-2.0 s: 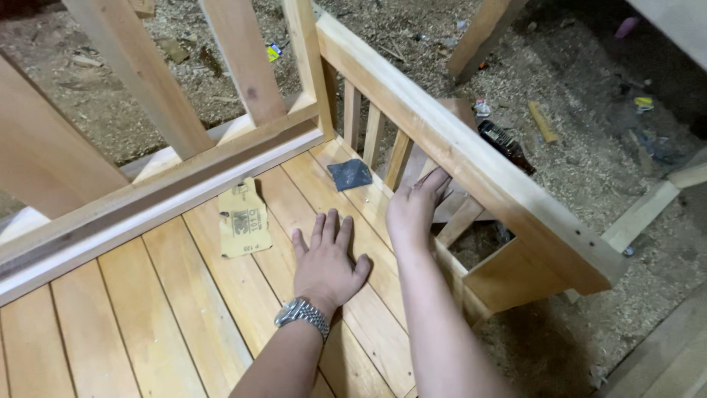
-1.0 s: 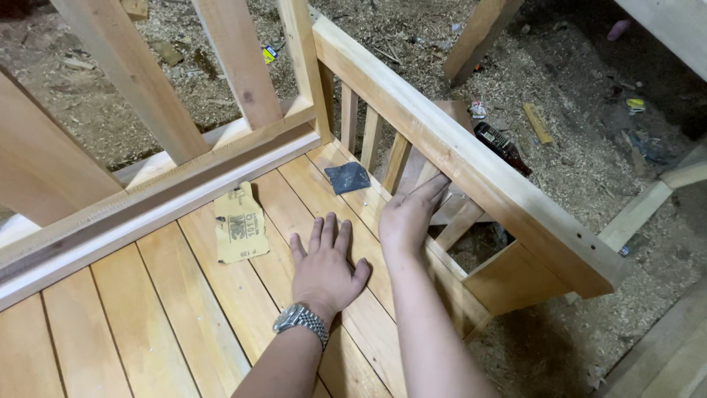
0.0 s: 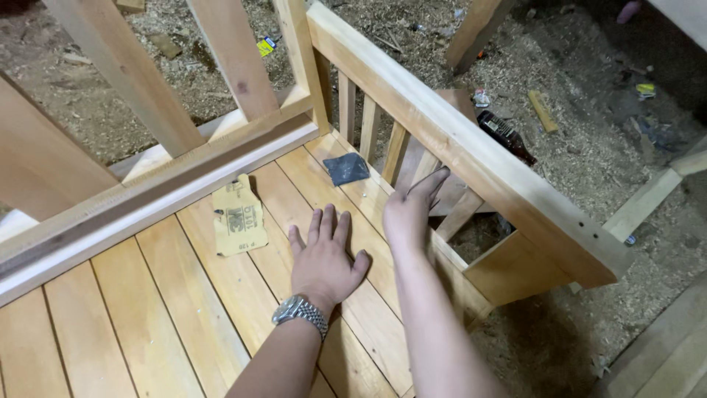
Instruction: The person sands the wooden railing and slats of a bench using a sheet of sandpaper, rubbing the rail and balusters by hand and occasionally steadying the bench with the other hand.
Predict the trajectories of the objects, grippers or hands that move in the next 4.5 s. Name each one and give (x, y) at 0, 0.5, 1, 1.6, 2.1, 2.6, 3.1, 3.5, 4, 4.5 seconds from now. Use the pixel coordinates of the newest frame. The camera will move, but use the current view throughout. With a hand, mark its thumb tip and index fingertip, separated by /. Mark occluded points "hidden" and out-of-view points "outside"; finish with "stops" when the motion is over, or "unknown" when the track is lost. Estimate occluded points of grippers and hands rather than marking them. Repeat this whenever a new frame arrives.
reddish-brown sandpaper sheet with printed back: (429, 192) (423, 192) (423, 194) (409, 206) (420, 189) (412, 201) (419, 188) (424, 189) (428, 181) (419, 196)
right hand: (408, 175)/(455, 159) (404, 184)/(445, 170) (401, 184)/(452, 161) (414, 166)/(434, 138) (400, 184)/(450, 160) (399, 188)/(427, 174) (401, 177)/(446, 158) (407, 164)/(446, 149) (407, 180)/(447, 170) (395, 189)/(453, 170)

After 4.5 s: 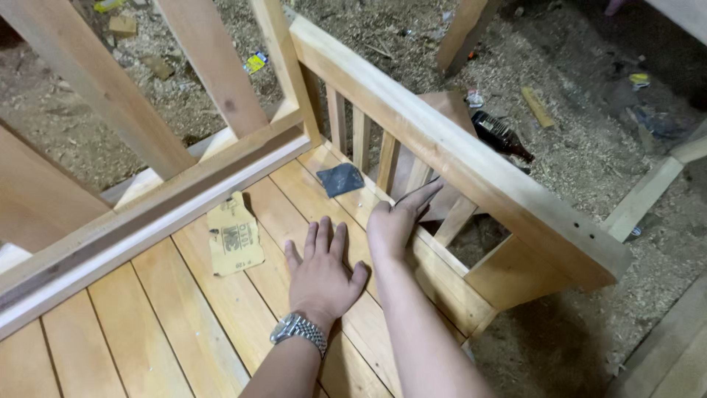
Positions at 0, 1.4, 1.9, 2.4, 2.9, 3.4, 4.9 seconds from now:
reddish-brown sandpaper sheet with printed back: (418, 201) (393, 240) (395, 231) (394, 238) (402, 230) (424, 199) (426, 192)
right hand: (394, 196)/(450, 174) (396, 211)/(428, 190) (392, 211)/(425, 193) (396, 214)/(432, 191) (396, 212)/(436, 191) (400, 205)/(441, 183) (402, 188)/(447, 160)

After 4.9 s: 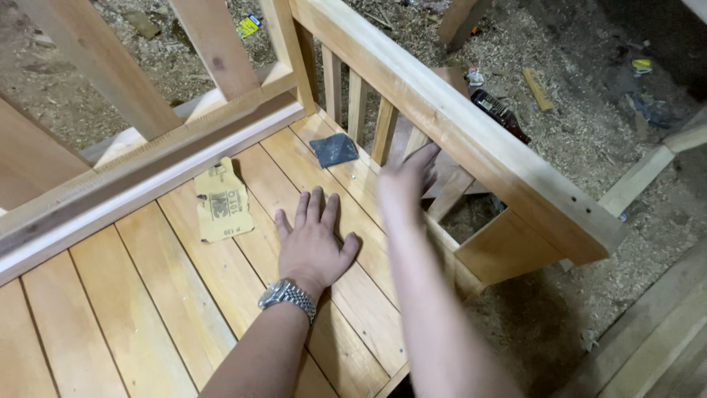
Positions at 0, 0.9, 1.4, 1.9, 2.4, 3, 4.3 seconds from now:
reddish-brown sandpaper sheet with printed back: (420, 168) hidden hidden hidden hidden (406, 206) (393, 151)
left hand: (353, 236)/(330, 193) (352, 237)/(329, 193) (356, 236)/(330, 194) (358, 236)/(334, 193) (358, 239)/(334, 196) (353, 231)/(333, 197) (416, 171)/(397, 145)
right hand: (396, 163)/(442, 136) (369, 226)/(404, 178) (382, 194)/(425, 178) (408, 171)/(416, 149) (410, 185)/(415, 158) (391, 225)/(405, 194) (458, 256)/(450, 235)

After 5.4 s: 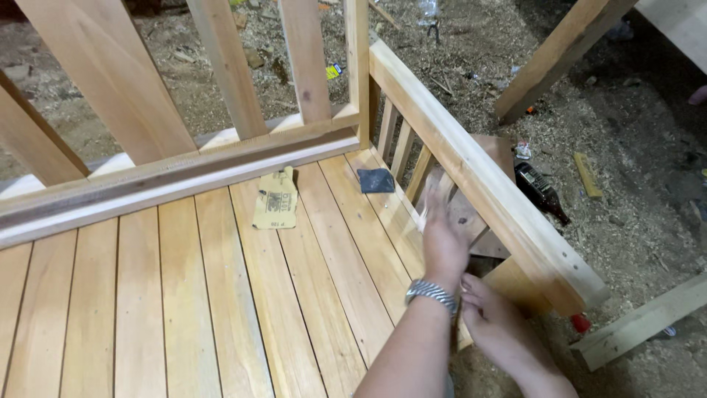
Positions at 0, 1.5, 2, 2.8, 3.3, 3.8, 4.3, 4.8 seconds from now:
reddish-brown sandpaper sheet with printed back: (431, 197) (422, 169) (425, 179) (428, 180) (419, 188) (422, 171) (424, 164) (421, 175)
left hand: (449, 226)/(439, 183) (437, 188)/(418, 144) (443, 201)/(432, 146) (443, 206)/(432, 150) (430, 213)/(427, 161) (425, 206)/(428, 156) (424, 200)/(424, 150) (425, 191)/(424, 152)
right hand: (458, 300)/(448, 272) (417, 265)/(423, 229) (409, 261)/(431, 247) (403, 261)/(427, 242) (398, 266)/(428, 246) (412, 272)/(423, 239) (417, 278)/(420, 238) (417, 279)/(420, 241)

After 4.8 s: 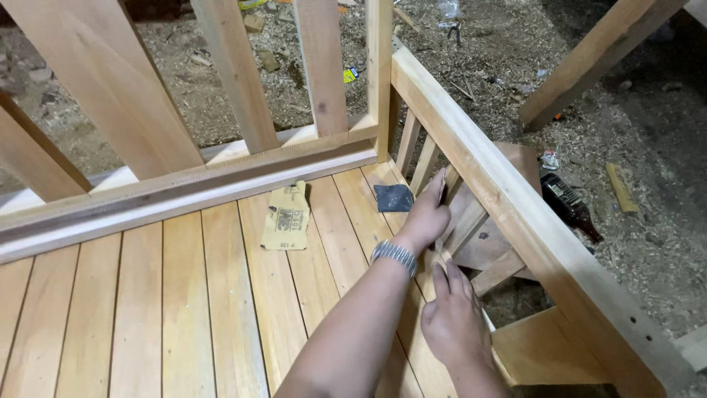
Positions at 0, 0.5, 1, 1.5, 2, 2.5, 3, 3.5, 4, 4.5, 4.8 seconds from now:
reddish-brown sandpaper sheet with printed back: (441, 190) (443, 184) (443, 187) (445, 177) (447, 176) (446, 179) (445, 181) (442, 191) (441, 193) (435, 197) (438, 192)
left hand: (445, 208)/(445, 166) (445, 205)/(443, 164) (440, 210)/(447, 162) (447, 191)/(446, 151) (445, 188)/(455, 155) (445, 197)/(448, 157) (444, 200)/(447, 159) (456, 207)/(443, 171) (457, 206)/(441, 174) (440, 216)/(440, 174) (443, 207)/(439, 172)

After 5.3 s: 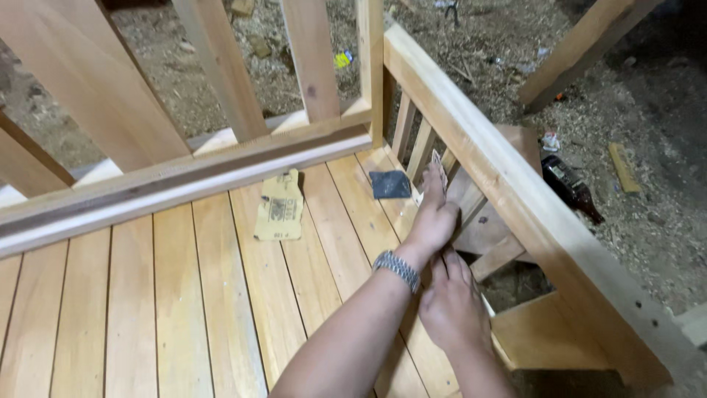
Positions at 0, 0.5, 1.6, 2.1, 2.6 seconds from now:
reddish-brown sandpaper sheet with printed back: (436, 177) (448, 175) (412, 216) (413, 251) (441, 221)
left hand: (450, 203)/(435, 164) (467, 199)/(437, 162) (406, 224)/(412, 199) (396, 251)/(412, 227) (358, 248)/(347, 204)
right hand: (434, 289)/(439, 251) (422, 272)/(444, 249) (428, 287)/(435, 251) (422, 262)/(430, 239) (431, 224)/(455, 215)

